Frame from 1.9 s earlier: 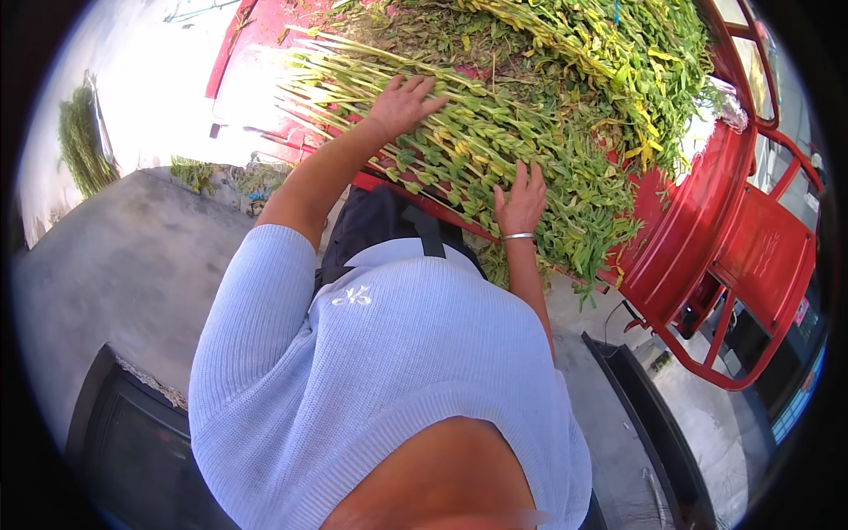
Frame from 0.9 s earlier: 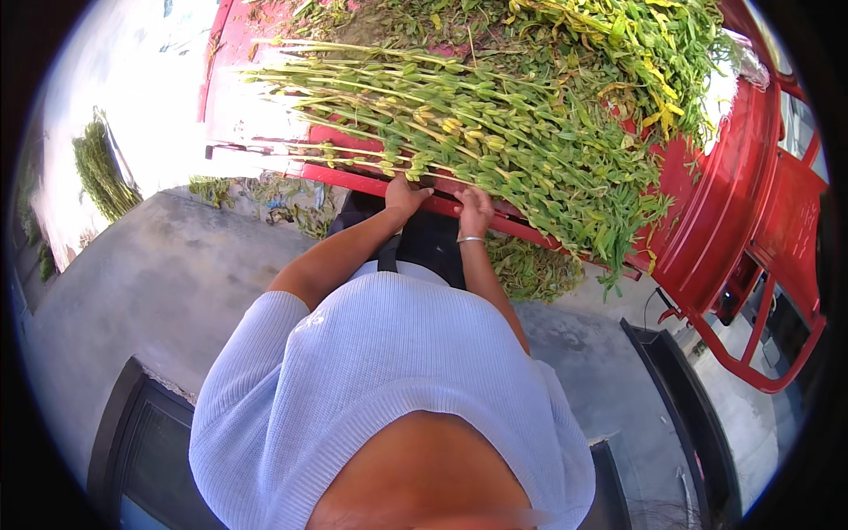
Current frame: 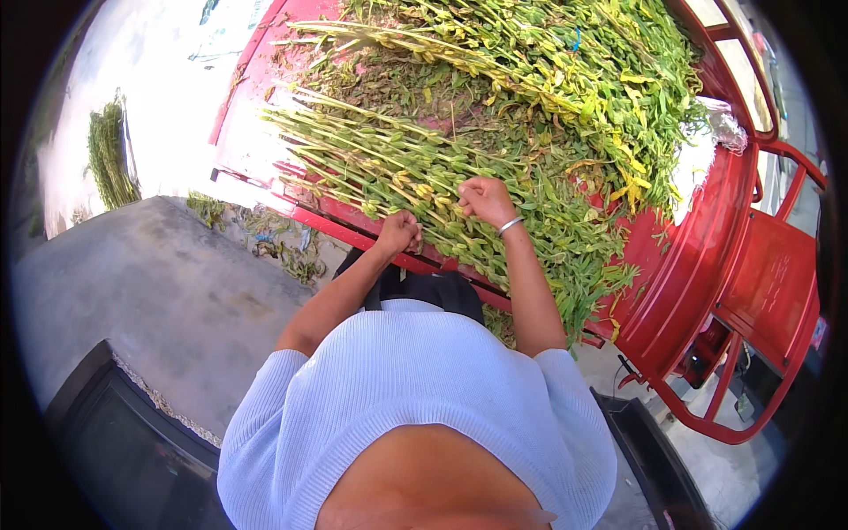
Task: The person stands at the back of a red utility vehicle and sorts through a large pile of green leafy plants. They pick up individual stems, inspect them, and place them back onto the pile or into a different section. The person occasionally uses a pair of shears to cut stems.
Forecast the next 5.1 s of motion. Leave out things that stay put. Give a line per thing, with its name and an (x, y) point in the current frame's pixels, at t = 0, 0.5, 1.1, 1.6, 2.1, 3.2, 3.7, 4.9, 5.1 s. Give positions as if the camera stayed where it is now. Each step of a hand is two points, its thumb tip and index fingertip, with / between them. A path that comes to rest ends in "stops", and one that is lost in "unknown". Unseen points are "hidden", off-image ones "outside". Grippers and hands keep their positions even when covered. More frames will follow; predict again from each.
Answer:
bundle of green sesame stalks: (448, 185) (448, 185) (439, 197) (438, 196) (435, 197) (436, 191) (439, 191) stops
dark brown tying strap: hidden (467, 121) (441, 163) (441, 177) (439, 176) (440, 172) (440, 173) (444, 168) (442, 177)
left hand: (421, 224)/(416, 227) (423, 237)/(418, 240) (446, 200)/(441, 197) (437, 178)/(434, 172) (433, 189)/(429, 182) (433, 187)/(430, 185) (422, 202)/(425, 205) (429, 202)/(432, 201) (431, 201)/(433, 202)
right hand: (460, 188)/(458, 191) (478, 100)/(479, 105) (448, 167)/(452, 175) (450, 176)/(450, 179) (435, 191)/(437, 188) (441, 199)/(431, 204) (431, 206)/(433, 201) (446, 196)/(441, 187) (441, 209)/(443, 205)

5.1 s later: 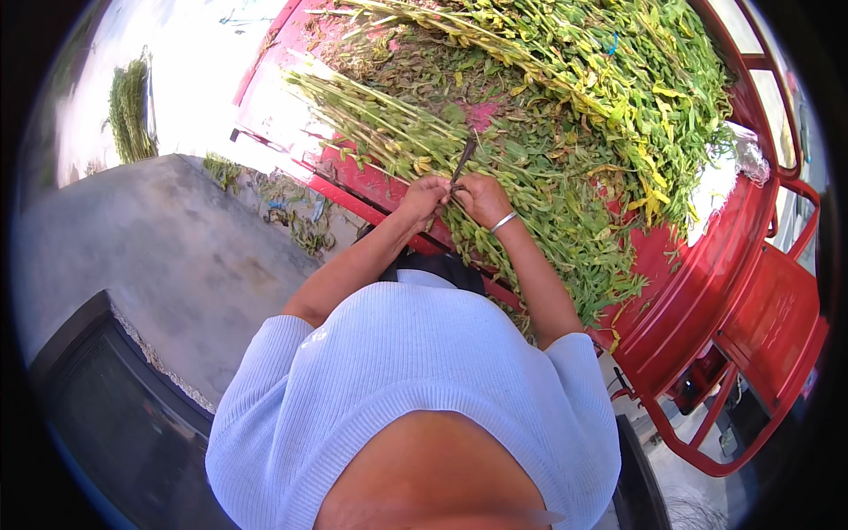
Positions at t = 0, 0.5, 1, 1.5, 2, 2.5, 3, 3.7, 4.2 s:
bundle of green sesame stalks: (461, 172) (458, 167) (452, 170) (457, 170) (456, 165) (454, 170) (451, 155) (448, 159) (446, 168)
left hand: (449, 185)/(450, 186) (454, 190)/(449, 188) (462, 187)/(457, 181) (443, 185)/(453, 186) (442, 182)/(445, 177) (438, 201)/(433, 197) (435, 195)/(432, 194) (448, 178)/(442, 186) (447, 205)/(435, 203)
right hand: (457, 194)/(460, 190) (458, 179)/(460, 177) (461, 167)/(469, 168) (459, 163)/(468, 166) (457, 180)/(468, 182) (466, 176)/(475, 177) (469, 153)/(478, 153) (458, 166)/(465, 177) (458, 161)/(470, 169)

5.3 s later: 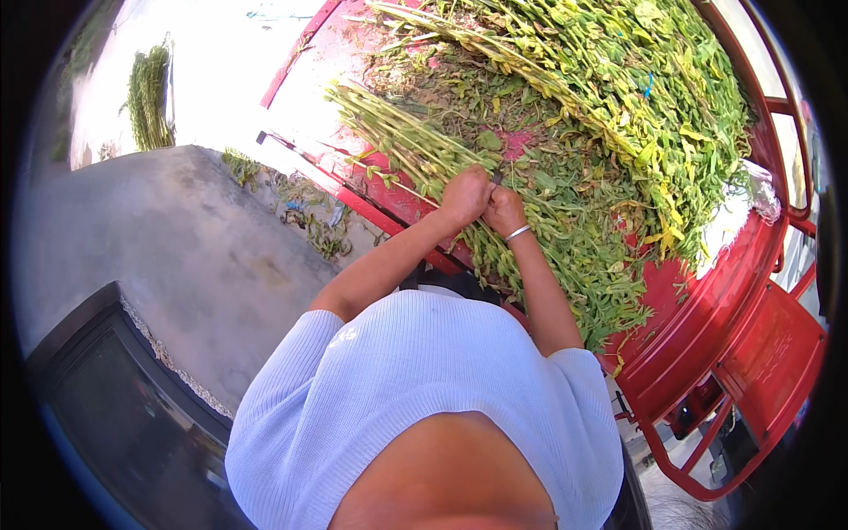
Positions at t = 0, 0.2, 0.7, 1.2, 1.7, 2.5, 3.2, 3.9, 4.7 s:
bundle of green sesame stalks: (480, 188) (484, 194) (484, 189) (495, 171) (502, 177) (512, 168) (515, 177) (512, 181) (508, 182)
dark brown tying strap: (497, 179) (494, 180) (491, 196) (500, 181) (504, 173) (523, 154) (520, 160) stops
left hand: (490, 186)/(482, 187) (475, 191)/(464, 193) (429, 153)/(432, 154) (463, 128)/(438, 129) (478, 179)/(513, 148) (485, 185)/(522, 140) (512, 175)/(512, 172) (495, 173)/(493, 172) (509, 171)/(496, 175)
right hand: (479, 200)/(488, 204) (479, 194)/(484, 199) (504, 165)/(511, 180) (530, 139)/(530, 150) (534, 144)/(530, 159) (527, 160)/(534, 176) (523, 137)/(527, 156) (505, 160)/(511, 175) (515, 179)/(518, 166)

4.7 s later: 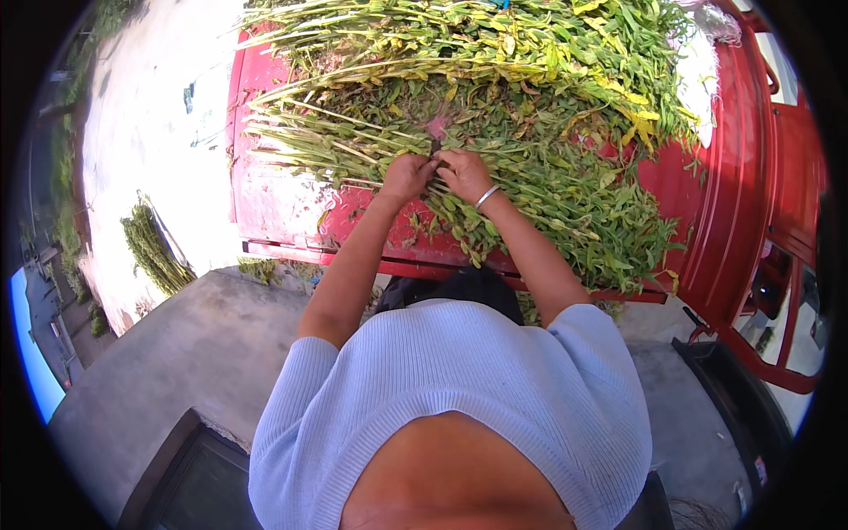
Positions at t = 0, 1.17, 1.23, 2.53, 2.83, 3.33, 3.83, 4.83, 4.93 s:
bundle of green sesame stalks: (440, 175) (446, 172) (446, 172) (457, 178) (467, 197) (493, 272) (475, 255) (449, 187) (446, 187)
dark brown tying strap: (435, 151) (436, 147) (437, 147) (432, 169) (435, 201) (497, 349) (485, 328) (431, 199) (430, 199)
left hand: (436, 165)/(428, 175) (428, 165)/(427, 160) (428, 165)/(427, 160) (395, 190)/(426, 141) (404, 213)/(421, 168) (432, 438)/(494, 429) (361, 372)/(335, 400) (401, 256)/(390, 219) (403, 252)/(390, 216)
right hand: (442, 169)/(438, 156) (440, 165)/(431, 159) (440, 164)/(434, 158) (458, 219)/(433, 213) (489, 236)/(450, 211) (566, 289)/(501, 217) (583, 246)/(559, 221) (437, 225)/(463, 218) (445, 220)/(461, 220)

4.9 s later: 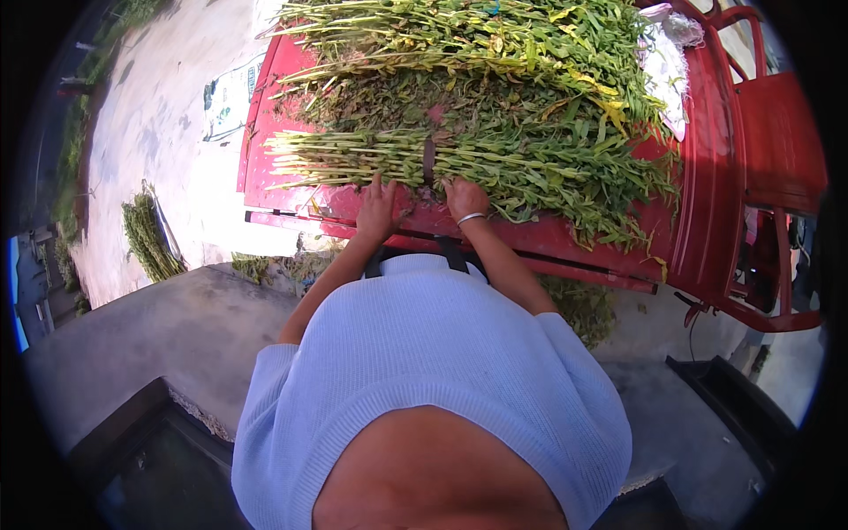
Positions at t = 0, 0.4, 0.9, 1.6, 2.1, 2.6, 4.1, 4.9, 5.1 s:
left hand: (401, 216)/(393, 178) (404, 204)/(400, 160) (399, 207)/(404, 166) (403, 208)/(404, 167) (373, 158)/(366, 148) (366, 131)/(364, 133) (349, 276)/(339, 260) (403, 182)/(422, 131) (403, 186)/(417, 142)
right hand: (441, 187)/(455, 191) (452, 187)/(460, 190) (444, 185)/(452, 182) (457, 136)/(466, 138) (468, 145)/(476, 147) (537, 294)/(544, 290) (499, 134)/(504, 134) (507, 261)/(510, 254) (493, 169)/(497, 158)

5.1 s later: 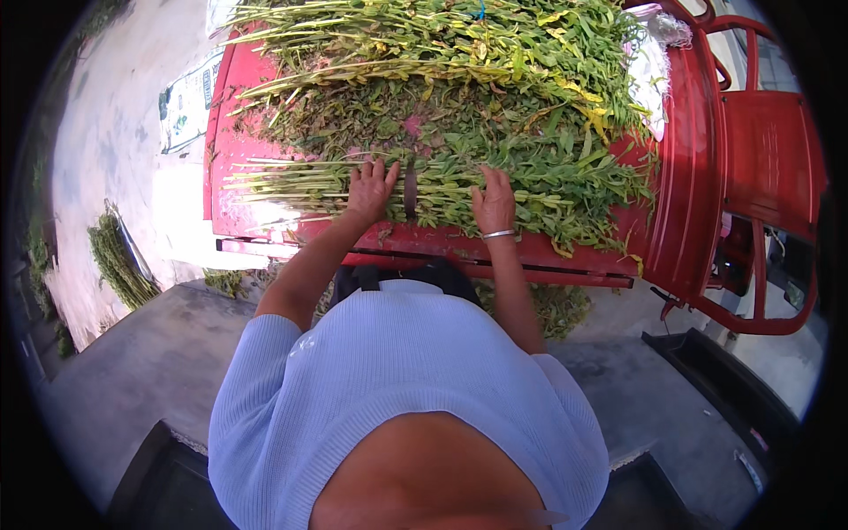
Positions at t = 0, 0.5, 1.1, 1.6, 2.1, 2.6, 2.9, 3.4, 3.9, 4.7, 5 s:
bundle of green sesame stalks: (427, 193) (429, 194) (421, 202) (437, 194) (417, 148) (205, 149) (168, 163) (190, 188) (206, 208) stops
dark brown tying strap: (411, 192) (416, 194) (412, 203) (468, 203) (438, 171) (185, 192) (160, 200) (197, 210) stops
left hand: (382, 207)/(396, 161) (386, 202)/(399, 165) (391, 224)/(404, 179) (429, 257)/(451, 225) (278, 330)/(275, 355) (137, 333)/(119, 350) (130, 299)/(110, 317) (156, 246)/(144, 266) (261, 319)/(268, 327) (250, 303)/(253, 304) (266, 301)/(268, 305)
right hand: (478, 191)/(483, 178) (492, 245)/(499, 245) (446, 220)/(415, 217) (499, 252)/(453, 211) (471, 237)/(409, 181) (164, 304)/(132, 251) (117, 269)/(98, 252) (131, 245)/(138, 228) (220, 244)/(224, 240) (358, 268)/(371, 268) (373, 290)/(384, 287)

